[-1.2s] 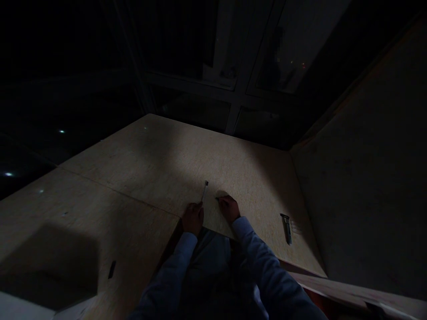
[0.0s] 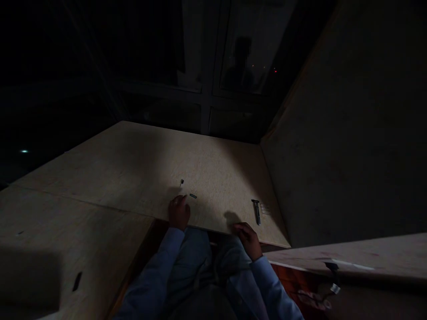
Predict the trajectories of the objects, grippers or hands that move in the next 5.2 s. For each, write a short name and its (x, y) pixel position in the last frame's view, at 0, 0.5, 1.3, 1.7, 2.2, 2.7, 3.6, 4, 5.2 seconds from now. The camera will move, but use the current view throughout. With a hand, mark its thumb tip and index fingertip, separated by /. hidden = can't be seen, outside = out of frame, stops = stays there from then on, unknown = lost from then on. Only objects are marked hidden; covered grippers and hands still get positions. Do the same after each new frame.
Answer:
razor cartridge with green strip: (193, 196) hidden hidden hidden hidden hidden hidden (194, 206) (195, 206)
clear plastic cartridge cover: (264, 210) (252, 208) (233, 205) (197, 206) (201, 207) (199, 207) (199, 208) (196, 208) (196, 208)
right hand: (237, 229)/(233, 227) (268, 213)/(263, 203) (234, 211)/(235, 200) (196, 218)/(195, 203) (203, 218)/(200, 205) (203, 218)/(200, 206) (203, 217)/(200, 206) (198, 216)/(196, 207) (198, 211)/(195, 205)

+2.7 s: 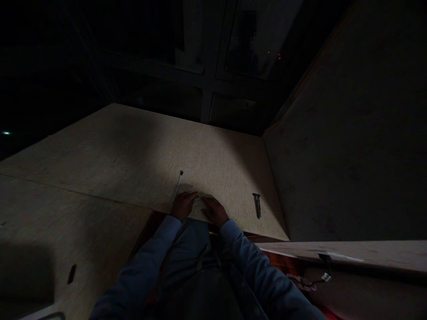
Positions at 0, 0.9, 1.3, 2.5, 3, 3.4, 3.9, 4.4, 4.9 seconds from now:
right hand: (203, 210)/(201, 198) (203, 210)/(201, 199) (199, 208)/(196, 199) (198, 204)/(195, 198) (200, 205)/(196, 197) (200, 205)/(196, 198) (200, 206)/(195, 198) (204, 203)/(201, 194) (260, 201)/(265, 199)

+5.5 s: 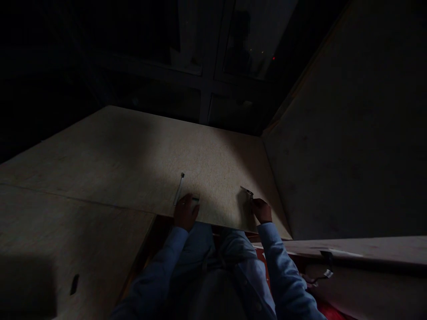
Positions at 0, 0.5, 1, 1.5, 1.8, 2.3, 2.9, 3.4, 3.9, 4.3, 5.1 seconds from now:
silver and black razor handle: (251, 201) (205, 194) (171, 195) (162, 201) (162, 196) (164, 194) (163, 193) (163, 193) (163, 193) (163, 193) (191, 192)
black razor cartridge: (246, 189) (203, 182) (170, 185) (165, 188) (167, 184) (168, 184) (168, 182) (168, 182) (168, 182) (168, 182) (193, 179)
left hand: (197, 204)/(192, 194) (191, 200)/(188, 193) (165, 196)/(168, 195) (162, 205)/(161, 202) (159, 205)/(161, 201) (181, 203)/(180, 199) (216, 203)/(217, 202) (216, 205)/(218, 204) (216, 204)/(218, 203) (197, 196)/(198, 194) (193, 189)/(191, 192)
right hand: (250, 201)/(250, 203) (207, 194)/(205, 192) (171, 193)/(172, 192) (166, 196)/(166, 196) (193, 202)/(190, 200) (240, 210)/(235, 209) (253, 208)/(248, 208) (252, 207)/(248, 208) (253, 205)/(250, 206) stops

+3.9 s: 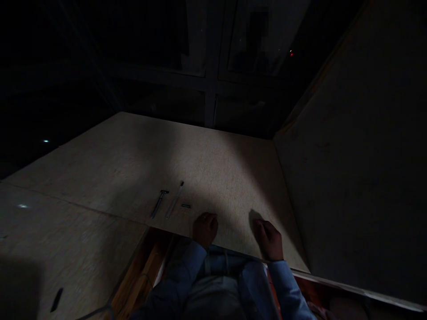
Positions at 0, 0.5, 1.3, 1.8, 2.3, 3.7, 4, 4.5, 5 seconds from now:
silver and black razor handle: (159, 203) (159, 203) (184, 205) (224, 216) (226, 212) (226, 223) (221, 222) (220, 219) (223, 219)
black razor cartridge: (165, 191) (165, 191) (188, 190) (228, 201) (230, 204) (234, 218) (243, 220) (235, 221) (237, 220)
left hand: (214, 219)/(218, 217) (191, 210)/(194, 207) (185, 202)/(185, 204) (225, 207)/(227, 212) (227, 210)/(228, 216) (229, 218)/(226, 229) (225, 213)/(224, 223) (221, 209)/(225, 215) (224, 212)/(229, 208)
right hand: (258, 224)/(255, 223) (261, 224)/(259, 222) (262, 223)/(258, 222) (263, 222)/(258, 221) (249, 220)/(246, 215) (237, 223)/(236, 211) (243, 227)/(242, 218) (236, 230)/(237, 221) (237, 228)/(238, 219)

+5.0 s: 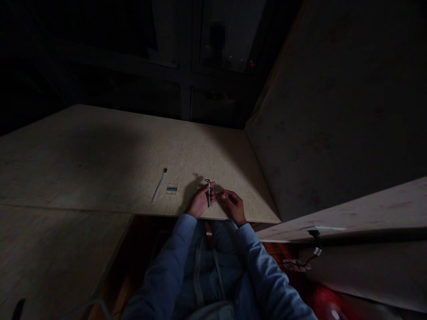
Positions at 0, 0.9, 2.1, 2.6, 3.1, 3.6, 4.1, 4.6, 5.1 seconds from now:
silver and black razor handle: (209, 193) (210, 192) (209, 193) (222, 187) (242, 188) (230, 190) (218, 192) (216, 196) (216, 196)
black razor cartridge: (222, 193) (220, 194) (223, 194) (224, 196) (245, 200) (242, 201) stops
left hand: (210, 187)/(214, 183) (211, 186)/(214, 183) (210, 186)/(213, 186) (223, 183)/(222, 180) (243, 186)/(242, 185) unknown
right hand: (223, 196)/(222, 191) (223, 196)/(223, 192) (225, 198)/(222, 194) (225, 200)/(222, 194) (246, 204)/(243, 199) (241, 206)/(240, 199) (242, 208)/(240, 201) stops

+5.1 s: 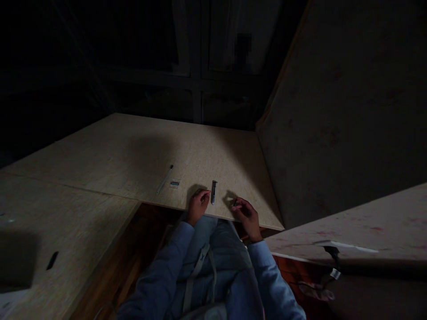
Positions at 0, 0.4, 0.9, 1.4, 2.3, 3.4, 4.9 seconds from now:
white toothbrush with dark bristles: (165, 179) (165, 179) (165, 178) (176, 183) (199, 182) (205, 188) (206, 188)
black razor cartridge: (236, 202) (234, 203) (221, 194) (219, 193) (212, 173) (213, 181) (215, 181)
left hand: (208, 195)/(212, 193) (185, 188)/(189, 185) (162, 188)/(163, 186) (178, 195)/(177, 192) (190, 190)/(197, 192) (202, 190)/(207, 200) (203, 190)/(203, 206)
right hand: (234, 208)/(236, 200) (233, 208)/(236, 201) (219, 200)/(223, 191) (222, 197)/(220, 191) (217, 174)/(209, 171) (215, 185)/(214, 174) (217, 185)/(215, 175)

